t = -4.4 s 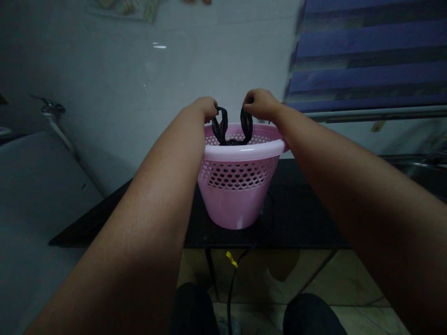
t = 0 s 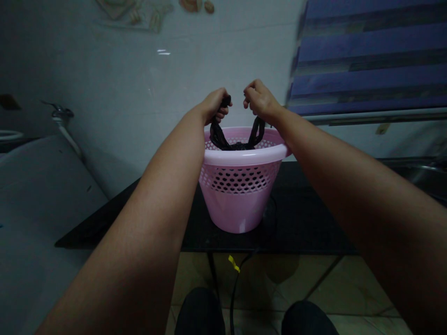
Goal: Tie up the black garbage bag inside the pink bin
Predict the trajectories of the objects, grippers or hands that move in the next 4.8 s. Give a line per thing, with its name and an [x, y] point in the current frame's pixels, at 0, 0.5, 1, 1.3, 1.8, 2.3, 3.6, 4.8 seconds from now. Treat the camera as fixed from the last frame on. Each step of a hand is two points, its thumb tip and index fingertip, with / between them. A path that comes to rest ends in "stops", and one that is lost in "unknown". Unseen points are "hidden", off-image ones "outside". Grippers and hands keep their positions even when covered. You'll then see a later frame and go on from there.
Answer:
left hand: [231, 98]/[233, 102] [232, 103]/[234, 104] [233, 106]/[235, 102] [233, 107]/[238, 106] [237, 112]/[240, 110] [237, 107]/[239, 105] [239, 101]/[242, 102] [239, 101]/[241, 101]
right hand: [245, 90]/[243, 95] [245, 92]/[241, 95] [243, 96]/[246, 92] [239, 94]/[241, 97] [234, 106]/[237, 102] [239, 105]/[237, 106] [239, 105]/[238, 101] [234, 106]/[241, 102]

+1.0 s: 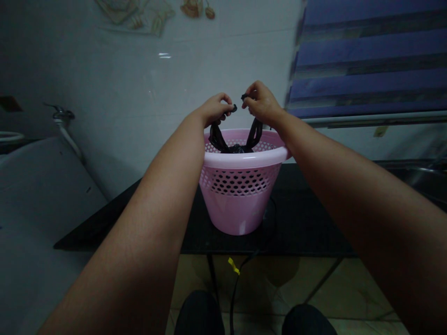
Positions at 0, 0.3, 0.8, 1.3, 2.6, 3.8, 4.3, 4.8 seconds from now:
left hand: [233, 109]/[234, 105] [233, 109]/[238, 109] [237, 115]/[240, 112] [237, 109]/[238, 108] stops
right hand: [243, 99]/[245, 95] [239, 97]/[241, 100] [234, 109]/[237, 105] [239, 108]/[237, 109] [239, 108]/[238, 104] [234, 109]/[240, 105] [235, 108]/[240, 106] [235, 114]/[236, 113]

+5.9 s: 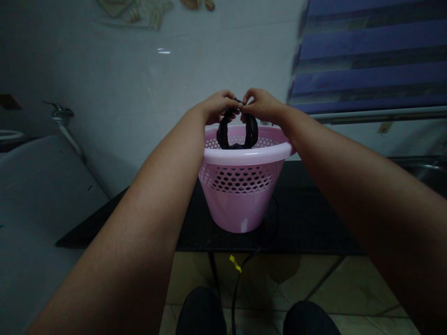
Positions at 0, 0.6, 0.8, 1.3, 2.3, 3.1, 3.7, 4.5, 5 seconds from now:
left hand: [241, 109]/[242, 100] [238, 110]/[240, 100] [238, 109]/[237, 101] [238, 108]/[239, 102] [235, 109]/[234, 105] [233, 111]/[232, 108] [231, 112]/[232, 108] [229, 113]/[233, 111] [228, 114]/[233, 112]
right hand: [237, 109]/[243, 104] [239, 104]/[242, 102] [242, 99]/[243, 100] [242, 105]/[239, 100] [242, 103]/[240, 104] [239, 105]/[238, 105] [241, 107]/[238, 107] [242, 106]/[237, 107] [246, 107]/[238, 108]

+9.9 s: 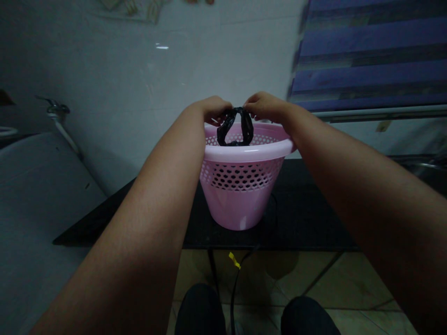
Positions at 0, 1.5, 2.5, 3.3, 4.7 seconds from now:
left hand: [232, 114]/[236, 118] [231, 120]/[235, 123] [232, 116]/[235, 121] [234, 118]/[233, 122] [234, 120]/[231, 126]

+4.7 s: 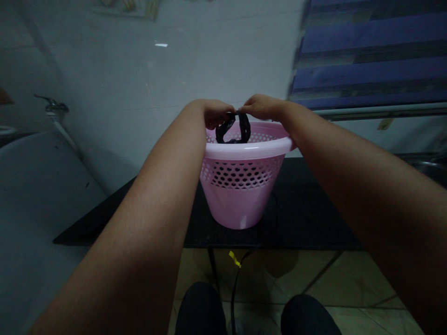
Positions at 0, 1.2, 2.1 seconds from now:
right hand: [240, 110]/[244, 115] [241, 111]/[244, 117] [245, 123]/[243, 122]

